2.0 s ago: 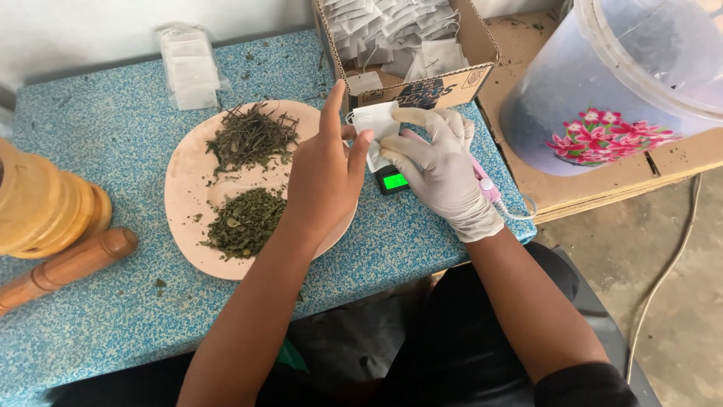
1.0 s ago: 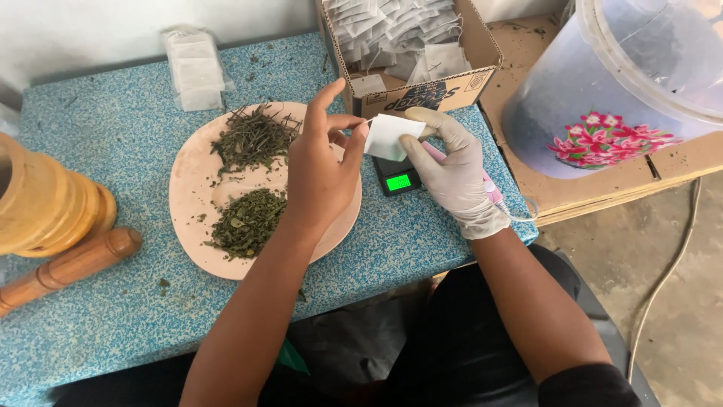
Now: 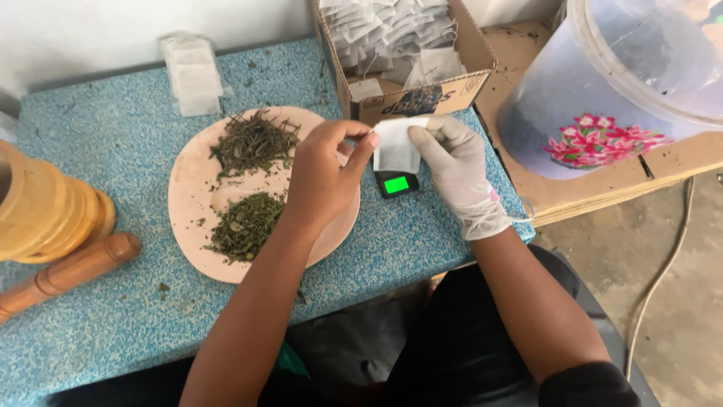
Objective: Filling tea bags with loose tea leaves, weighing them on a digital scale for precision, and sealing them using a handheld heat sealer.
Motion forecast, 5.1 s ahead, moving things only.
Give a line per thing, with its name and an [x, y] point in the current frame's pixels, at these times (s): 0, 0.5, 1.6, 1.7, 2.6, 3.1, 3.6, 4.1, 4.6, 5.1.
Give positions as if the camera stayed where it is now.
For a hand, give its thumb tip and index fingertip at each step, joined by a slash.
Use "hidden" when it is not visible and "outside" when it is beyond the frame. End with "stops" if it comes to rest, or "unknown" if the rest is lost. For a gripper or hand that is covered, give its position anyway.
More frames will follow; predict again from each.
white filled tea bag: [398, 145] [383, 141] [388, 155] [388, 155] [385, 156] [386, 153] [383, 152] [382, 159] stops
pink handheld heat sealer: [488, 191] [443, 147] [424, 150] [424, 150] [419, 149] [415, 146] [408, 138] [415, 159] stops
left hand: [377, 135]/[371, 133] [367, 130]/[366, 137] [376, 139]/[379, 135] [375, 139]/[378, 135] [369, 139]/[374, 135] [370, 138]/[372, 136] [380, 143]/[373, 102] [378, 141]/[375, 110] stops
right hand: [411, 128]/[410, 128] [418, 145]/[431, 118] [406, 160]/[411, 120] [407, 160]/[410, 122] [399, 161]/[405, 124] [403, 155]/[406, 124] [409, 146]/[402, 128] [407, 146]/[398, 136] stops

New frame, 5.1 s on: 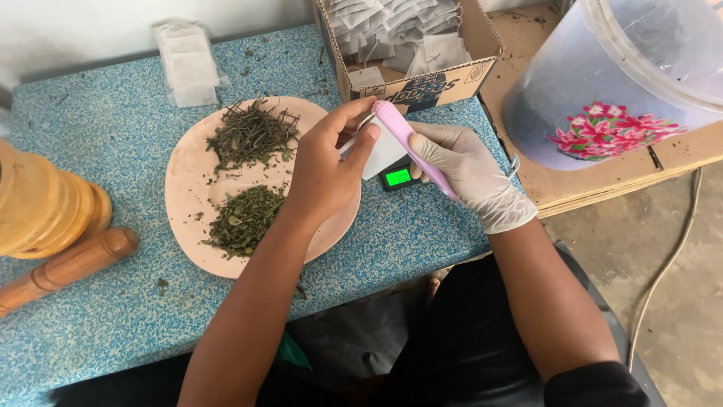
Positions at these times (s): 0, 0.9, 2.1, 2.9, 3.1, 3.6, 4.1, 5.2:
white filled tea bag: [382, 150] [383, 150] [380, 149] [372, 151] [374, 152] [385, 122] [389, 114] [383, 121]
pink handheld heat sealer: [415, 150] [415, 150] [410, 147] [395, 142] [397, 140] [419, 111] [417, 114] [423, 135]
left hand: [375, 128]/[374, 100] [373, 127]/[376, 99] [374, 124]/[375, 100] [390, 130]/[379, 116] [390, 129]/[379, 113] [387, 132]/[375, 115] [381, 130]/[354, 86] [377, 128]/[362, 114]
right hand: [411, 140]/[401, 127] [410, 141]/[400, 128] [409, 135]/[399, 123] [391, 143]/[375, 126] [396, 150]/[388, 153] [428, 116]/[417, 148] [426, 118]/[414, 148] [430, 114]/[404, 150]

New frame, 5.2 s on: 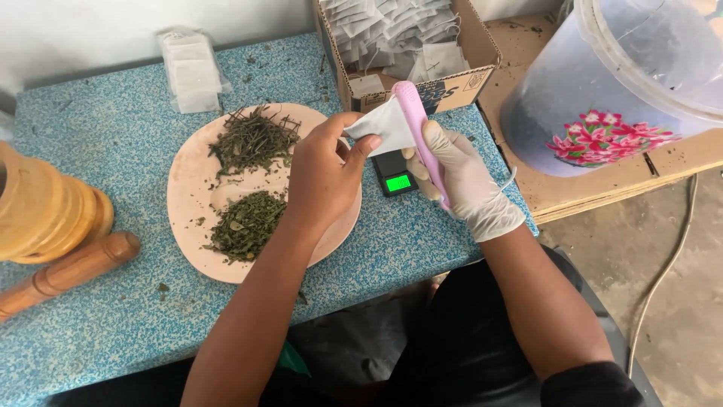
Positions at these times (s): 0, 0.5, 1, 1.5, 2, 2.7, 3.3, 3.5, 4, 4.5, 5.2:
white filled tea bag: [383, 128] [384, 125] [387, 120] [386, 121] [381, 127] [371, 138] [357, 153] [353, 150] [357, 138] [394, 116] [380, 125]
pink handheld heat sealer: [423, 141] [430, 139] [431, 135] [430, 137] [424, 142] [413, 147] [390, 147] [390, 148] [395, 136] [437, 132] [420, 139]
left hand: [377, 134]/[362, 120] [372, 132]/[362, 117] [357, 125]/[343, 121] [363, 126]/[339, 117] [364, 128]/[334, 96] [373, 134]/[342, 89] [382, 132]/[369, 112] [383, 130]/[371, 112] [388, 135]/[370, 103] [371, 135]/[365, 106] [373, 134]/[348, 84]
right hand: [429, 121]/[404, 156] [435, 115]/[407, 151] [439, 111]/[411, 146] [437, 111]/[411, 147] [433, 115]/[405, 153] [417, 128]/[403, 157] [382, 155]/[378, 165] [381, 156]/[379, 163] [393, 146]/[382, 151] [445, 105]/[417, 144] [426, 118]/[405, 152]

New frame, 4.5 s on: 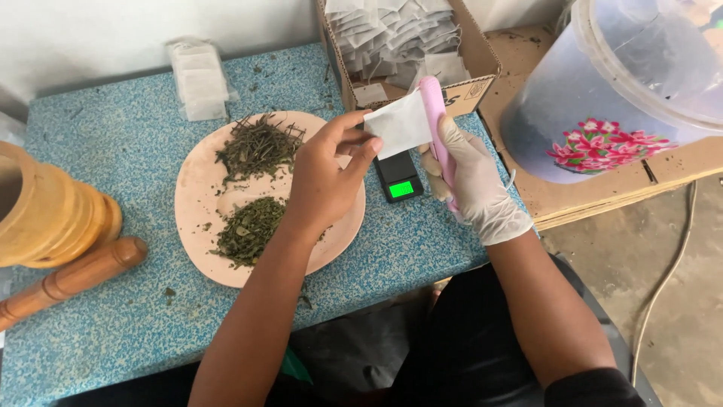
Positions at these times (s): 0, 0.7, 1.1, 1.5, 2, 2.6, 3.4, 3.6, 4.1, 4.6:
white filled tea bag: [399, 124] [385, 133] [374, 143] [369, 144] [362, 151] [360, 148] [363, 145] [376, 138] [387, 128] [394, 121]
pink handheld heat sealer: [441, 140] [424, 147] [411, 153] [397, 138] [400, 146] [402, 149] [401, 147] [411, 129] [432, 143] [438, 140]
left hand: [377, 142]/[370, 114] [379, 142]/[354, 94] [372, 132]/[363, 132] [372, 133]/[363, 125] [383, 139]/[370, 110] [380, 142]/[371, 112] [383, 140]/[372, 110] [379, 141]/[360, 107] [378, 137]/[349, 110] [382, 140]/[371, 129]
right hand: [449, 114]/[421, 151] [429, 126]/[410, 159] [412, 135]/[398, 168] [400, 142]/[393, 165] [390, 153]/[388, 158] [391, 160]/[397, 152] [396, 161]/[392, 147] [411, 136]/[400, 145] [435, 122]/[413, 153] [442, 117]/[416, 147]

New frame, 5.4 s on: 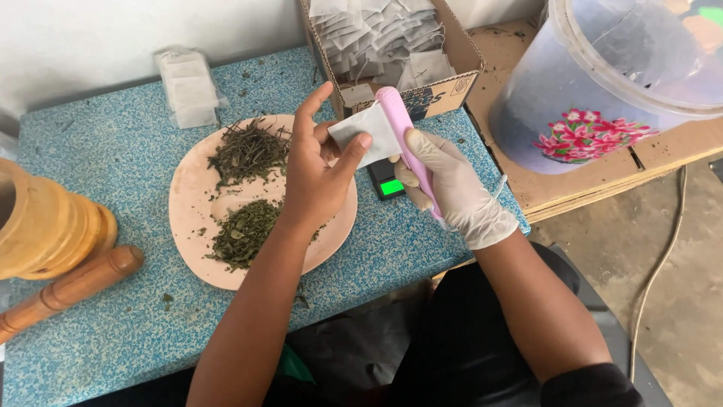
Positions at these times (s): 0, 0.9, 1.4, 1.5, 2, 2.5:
white filled tea bag: [366, 135] [368, 134] [370, 131] [371, 131] [370, 139] [380, 129]
pink handheld heat sealer: [410, 148] [412, 149] [413, 141] [413, 140] [403, 126] [416, 125]
left hand: [364, 137]/[327, 87] [361, 137]/[340, 100] [364, 138]/[346, 102] [366, 139]/[346, 103] [368, 144]/[350, 102] [364, 137]/[349, 109]
right hand: [413, 130]/[396, 156] [412, 131]/[396, 158] [412, 125]/[398, 151] [411, 123]/[398, 150] [405, 127]/[396, 148] [420, 120]/[409, 148]

